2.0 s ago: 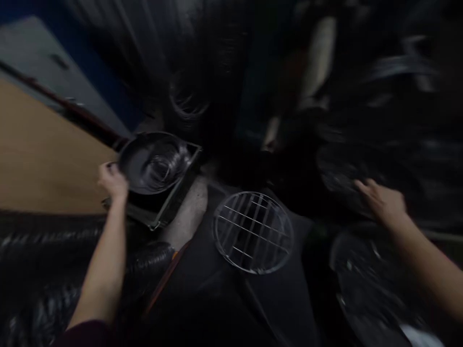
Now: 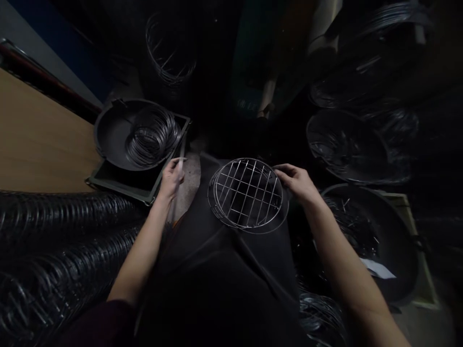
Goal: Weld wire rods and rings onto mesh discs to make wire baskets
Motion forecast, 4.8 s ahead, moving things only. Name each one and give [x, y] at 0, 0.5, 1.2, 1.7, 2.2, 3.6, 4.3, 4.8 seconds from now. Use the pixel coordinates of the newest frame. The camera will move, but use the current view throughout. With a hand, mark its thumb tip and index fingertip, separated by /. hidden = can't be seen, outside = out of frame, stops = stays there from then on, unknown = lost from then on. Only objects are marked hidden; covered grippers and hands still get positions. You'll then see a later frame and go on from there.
round wire mesh basket: [247, 194] [247, 194] [249, 191] [249, 191] [251, 196] [258, 201] [247, 197] [250, 190]
thin wire ring: [176, 183] [246, 188] [246, 193] [249, 192] hidden hidden hidden hidden
left hand: [185, 163]/[185, 161] [225, 158]/[228, 158] [235, 165]/[241, 161] [236, 165]/[239, 163] [235, 167]/[239, 164] [238, 171]/[247, 168] [237, 167]/[243, 164] [247, 163]/[252, 152]
right hand: [271, 170]/[270, 170] [272, 175]/[272, 172] [276, 206]/[276, 196] [276, 213]/[274, 208] [249, 234]/[275, 213] [268, 220]/[279, 208] [242, 229]/[273, 215] [341, 227]/[337, 225]

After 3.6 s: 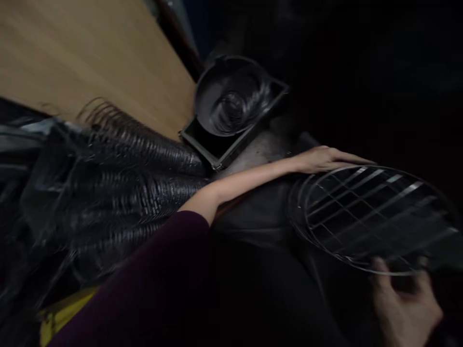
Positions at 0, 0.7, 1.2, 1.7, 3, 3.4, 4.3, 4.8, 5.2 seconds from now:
round wire mesh basket: [376, 220] [354, 206] [358, 197] outside [372, 187] [374, 188] outside outside outside
short wire rod: hidden hidden hidden hidden hidden [441, 269] [439, 148] outside outside
left hand: [350, 165]/[367, 166] [350, 159]/[363, 158] [379, 158]/[395, 143] [408, 182]/outside [327, 194]/[365, 156] [330, 190]/[377, 161] [394, 155]/outside [403, 143]/outside [424, 126]/outside
right hand: [367, 247]/[394, 242] [313, 236]/[375, 245] outside [462, 286]/[462, 283] unknown

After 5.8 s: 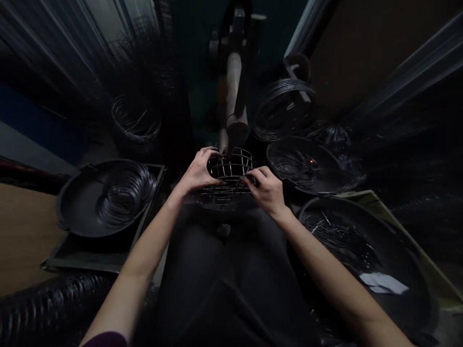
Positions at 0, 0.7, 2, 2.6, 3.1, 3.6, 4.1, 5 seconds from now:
round wire mesh basket: [230, 173] [226, 166] [229, 182] [225, 178] [224, 172] [220, 159] [222, 156] [219, 155]
left hand: [224, 184]/[220, 157] [221, 169]/[215, 140] [221, 194]/[219, 171] [223, 185]/[219, 161] [223, 172]/[217, 149] [208, 180]/[200, 143] [205, 183]/[191, 150] [203, 182]/[189, 150]
right hand: [243, 176]/[243, 176] [245, 156]/[246, 159] [231, 193]/[224, 184] [233, 183]/[227, 175] [238, 167]/[237, 165] [308, 186]/[305, 182] [313, 227]/[315, 232] [306, 204]/[306, 204]

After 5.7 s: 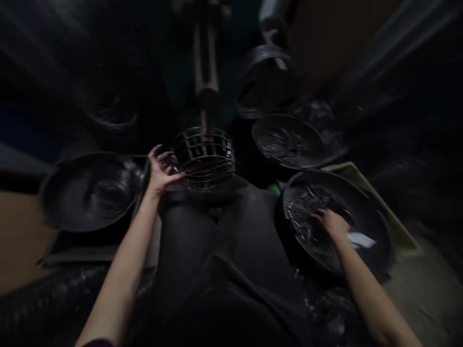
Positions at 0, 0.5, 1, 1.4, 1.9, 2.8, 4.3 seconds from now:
round wire mesh basket: [203, 158] [209, 173] [210, 173] [209, 159] [207, 157] [201, 144] [208, 155]
short wire rod: hidden [261, 187] [211, 172] [211, 159] [211, 149] hidden hidden
left hand: [184, 175]/[161, 146] [204, 188]/[200, 161] [202, 187]/[201, 163] [202, 173]/[199, 148] [203, 166]/[198, 140] [191, 159]/[171, 123] [203, 167]/[199, 143]

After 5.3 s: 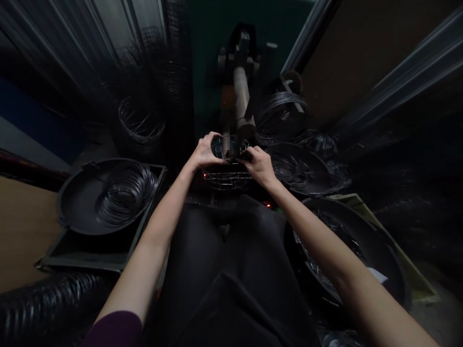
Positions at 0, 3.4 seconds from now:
round wire mesh basket: [230, 164] [189, 235]
left hand: [226, 164]/[221, 139] [153, 216]/[157, 213]

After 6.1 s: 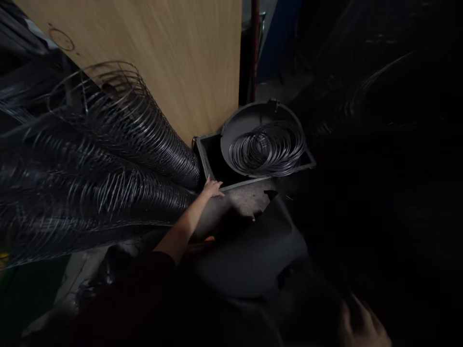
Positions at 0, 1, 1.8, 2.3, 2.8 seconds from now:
dark green plastic crate: [242, 166] [254, 168] [248, 168] stops
left hand: [225, 193]/[223, 184] [228, 202]/[225, 197] [220, 200]/[217, 194] [222, 227]/[220, 212] [156, 231]/[154, 227]
right hand: [342, 298]/[354, 285] [274, 178]/[274, 176] [263, 177]/[263, 177] unknown

